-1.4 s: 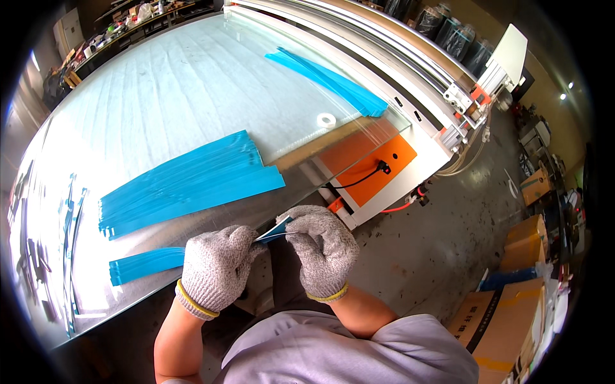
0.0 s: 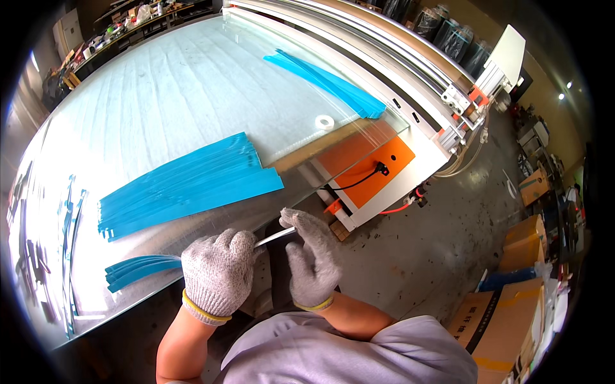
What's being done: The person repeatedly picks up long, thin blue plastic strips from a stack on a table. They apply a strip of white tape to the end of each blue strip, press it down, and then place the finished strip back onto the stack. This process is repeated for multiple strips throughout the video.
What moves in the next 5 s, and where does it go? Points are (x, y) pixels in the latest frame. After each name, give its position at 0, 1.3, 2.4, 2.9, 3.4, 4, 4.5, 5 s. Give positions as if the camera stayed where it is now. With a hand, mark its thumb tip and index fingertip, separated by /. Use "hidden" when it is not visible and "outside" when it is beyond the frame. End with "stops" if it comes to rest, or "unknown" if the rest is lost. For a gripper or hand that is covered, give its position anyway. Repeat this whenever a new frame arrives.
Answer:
bundle of blue plastic strips: (197, 257) (180, 254) (184, 242) (196, 252) (196, 255) (192, 262) (192, 259) (187, 260)
white tape roll: (324, 123) (301, 167) (268, 219) (274, 207) (264, 222) (254, 245) (266, 227) (281, 254)
left hand: (252, 252)/(247, 247) (233, 240)/(223, 241) (231, 222)/(227, 231) (262, 236)/(257, 238) (263, 257)/(251, 264) (252, 262)/(243, 270) (251, 248)/(245, 249) (256, 248)/(250, 241)
right hand: (285, 241)/(295, 210) (309, 176)/(311, 135) (281, 235)/(276, 227) (275, 233)/(276, 203) (321, 213)/(286, 209) (294, 245)/(290, 258) (267, 244)/(267, 229) (265, 248)/(264, 232)

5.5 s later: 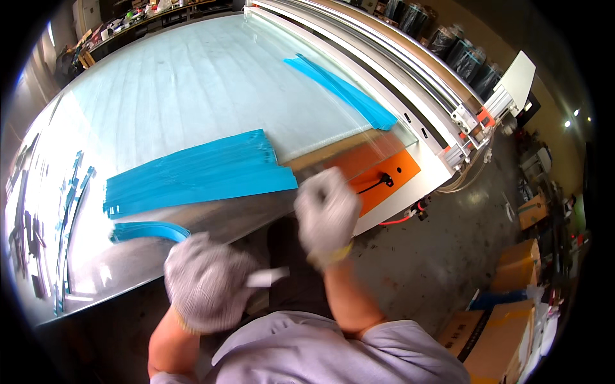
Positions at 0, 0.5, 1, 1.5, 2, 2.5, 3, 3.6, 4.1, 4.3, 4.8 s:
bundle of blue plastic strips: (192, 242) (179, 236) (224, 249) (233, 220) (233, 192) (240, 202) (252, 219) (246, 218) (248, 219) (253, 226) (245, 227)
white tape roll: (293, 234) (287, 222) (360, 207) (339, 178) (284, 191) (222, 207) (243, 210) (249, 221) (237, 215) (242, 217) (245, 232)
left hand: (252, 264)/(243, 255) (233, 235)/(230, 226) (179, 261)/(180, 246) (202, 246)/(199, 240) (209, 219)/(214, 230) (224, 224)/(228, 227) (245, 229)/(239, 234) (239, 229)/(238, 235) (239, 231)/(237, 236) (245, 237)/(238, 240) (237, 244)/(236, 247)
right hand: (309, 193)/(315, 189) (276, 231)/(285, 209) (341, 226)/(361, 210) (337, 189)/(340, 175) (279, 223)/(276, 220) (231, 220)/(225, 176) (272, 207)/(278, 176) (271, 208)/(262, 210) (257, 223)/(261, 219) (268, 218)/(266, 200) (273, 224)/(252, 209)

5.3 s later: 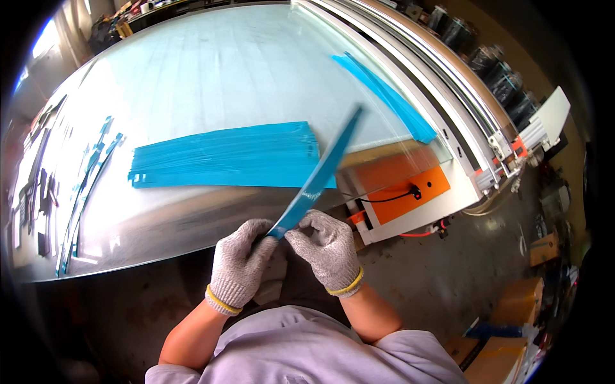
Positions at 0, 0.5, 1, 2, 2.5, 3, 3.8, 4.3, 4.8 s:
bundle of blue plastic strips: (282, 228) (293, 213) (113, 201) (82, 196) stops
white tape roll: (344, 181) (374, 156) (392, 140) (380, 152) stops
bundle of blue plastic strips: hidden hidden hidden (232, 196) (237, 212) (232, 220) (231, 220) (233, 217) (235, 217)
left hand: (275, 240)/(273, 235) (263, 241)/(254, 244) (99, 218)/(101, 220) (253, 219)/(260, 198) (252, 225)/(257, 206) (253, 229)/(255, 220) (254, 233)/(257, 225) (250, 230)/(263, 200) (254, 224)/(256, 219)
right hand: (288, 236)/(288, 227) (316, 206)/(318, 200) (384, 158)/(392, 133) (343, 202)/(346, 190) (320, 223)/(323, 227) (327, 206)/(321, 220) (322, 223)/(311, 231) (314, 233)/(314, 224) (330, 219)/(324, 225)

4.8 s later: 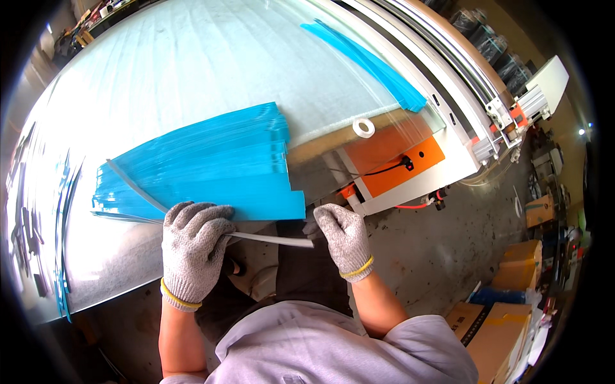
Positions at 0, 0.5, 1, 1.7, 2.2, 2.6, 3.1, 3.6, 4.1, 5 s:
bundle of blue plastic strips: (204, 229) (203, 230) (203, 231) (201, 221) (197, 230) (191, 228) (174, 224) (191, 224) (152, 75) (141, 48)
left hand: (226, 233)/(227, 228) (224, 237)/(224, 228) (224, 238)/(225, 228) (218, 230)/(218, 223) (225, 234)/(230, 221) (224, 231)/(229, 218) (230, 225)/(230, 211) (219, 254)/(230, 235) unknown
right hand: (313, 213)/(307, 219) (299, 226)/(307, 221) (300, 236)/(303, 228) (294, 234)/(299, 224) (303, 200)/(293, 183) (343, 200)/(321, 171) (271, 222)/(257, 196) (282, 250)/(278, 222) (222, 206)/(219, 180) (221, 211)/(223, 189)

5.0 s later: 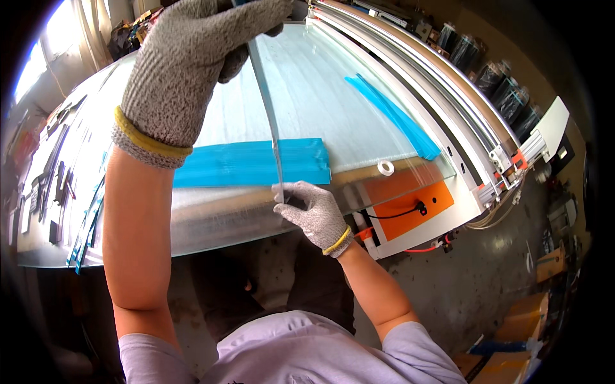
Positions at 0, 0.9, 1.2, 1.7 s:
bundle of blue plastic strips: (259, 77) (264, 43) (231, 75) (252, 219)
right hand: (270, 208)/(273, 193) (274, 208)/(276, 191) (280, 215)/(281, 198) (317, 221)/(319, 207)

